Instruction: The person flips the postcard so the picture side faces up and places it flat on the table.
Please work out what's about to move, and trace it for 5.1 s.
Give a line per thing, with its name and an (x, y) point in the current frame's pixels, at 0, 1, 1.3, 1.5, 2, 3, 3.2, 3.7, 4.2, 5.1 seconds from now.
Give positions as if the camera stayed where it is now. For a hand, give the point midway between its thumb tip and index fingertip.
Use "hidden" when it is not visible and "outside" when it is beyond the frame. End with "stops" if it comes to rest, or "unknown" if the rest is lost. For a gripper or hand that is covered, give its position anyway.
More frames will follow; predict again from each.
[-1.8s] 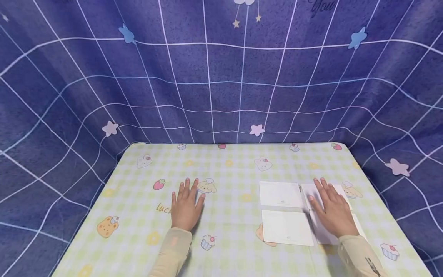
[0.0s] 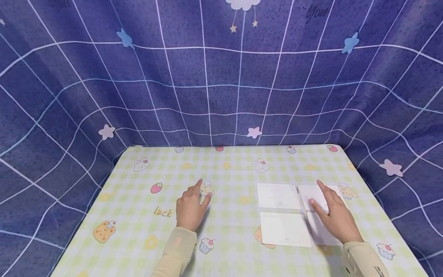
left hand: (201, 187) (213, 188) (216, 189) (218, 190) (223, 193) (232, 199) (234, 201) (239, 205) (242, 208) (249, 213)
right hand: (309, 189) (311, 194) (311, 194) (310, 195) (309, 198) (306, 201) (306, 202) (304, 203) (302, 205) (297, 211)

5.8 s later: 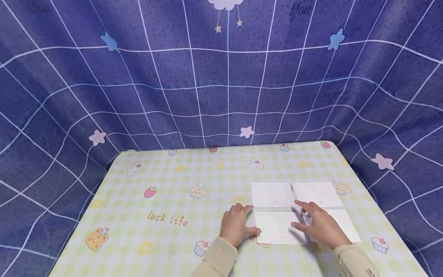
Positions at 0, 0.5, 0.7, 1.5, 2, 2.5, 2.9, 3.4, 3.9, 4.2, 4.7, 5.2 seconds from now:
left hand: (252, 219) (253, 220) (253, 221) (254, 223) (254, 224) (254, 223) (254, 223) (255, 223) (254, 223) (254, 225) (254, 231) (254, 233)
right hand: (288, 213) (287, 217) (286, 219) (286, 221) (287, 223) (287, 224) (290, 221) (293, 225) (296, 230) stops

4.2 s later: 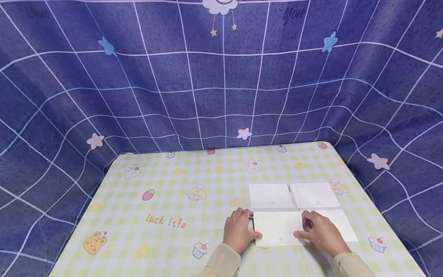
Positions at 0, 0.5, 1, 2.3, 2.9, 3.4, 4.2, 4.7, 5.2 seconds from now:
postcard with blue printed front and white back: (278, 229) (279, 228) (279, 229) (269, 217) (259, 213) (252, 210) (249, 208) (251, 210) (252, 215)
left hand: (252, 226) (252, 232) (252, 234) (242, 222) (232, 216) (225, 214) stops
right hand: (294, 230) (294, 231) (295, 232) (287, 218) (277, 214) (270, 213) (275, 203) (273, 210) (270, 216)

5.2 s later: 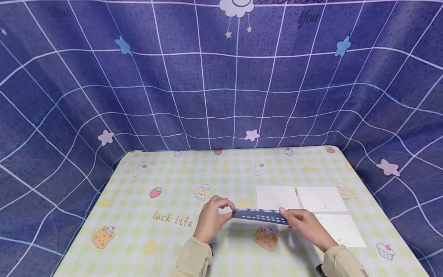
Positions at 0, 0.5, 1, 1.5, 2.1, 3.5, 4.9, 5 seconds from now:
postcard with blue printed front and white back: (260, 216) (261, 216) (261, 214) (260, 214) (257, 214) (241, 215) (213, 220) (211, 220)
left hand: (231, 213) (230, 213) (229, 213) (234, 215) (231, 214) (216, 215) (189, 218) (187, 219)
right hand: (278, 217) (277, 215) (277, 214) (275, 214) (272, 214) (256, 215) (229, 222) (226, 222)

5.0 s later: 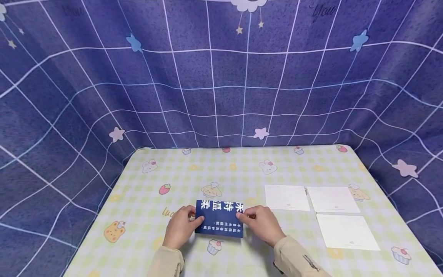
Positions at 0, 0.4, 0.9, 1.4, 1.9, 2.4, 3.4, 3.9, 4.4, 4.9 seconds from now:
postcard with blue printed front and white back: (219, 219) (213, 219) (205, 219) (205, 221) (203, 224) (203, 226) stops
left hand: (195, 216) (189, 217) (182, 219) (182, 220) (179, 223) (179, 225) (179, 225) (185, 219) (193, 216) (202, 215)
right hand: (235, 221) (228, 221) (220, 220) (219, 222) (219, 225) (217, 225) (217, 226) (218, 223) (224, 217) (230, 213)

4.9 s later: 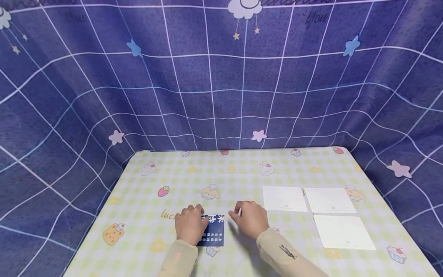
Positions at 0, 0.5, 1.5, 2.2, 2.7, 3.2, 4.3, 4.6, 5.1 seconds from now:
left hand: (201, 216) (209, 215) (226, 210) (239, 210) (249, 209) (258, 210) (274, 218) (278, 219) (290, 224)
right hand: (228, 214) (234, 212) (253, 209) (264, 210) (277, 208) (288, 207) (311, 211) (319, 213) (328, 215)

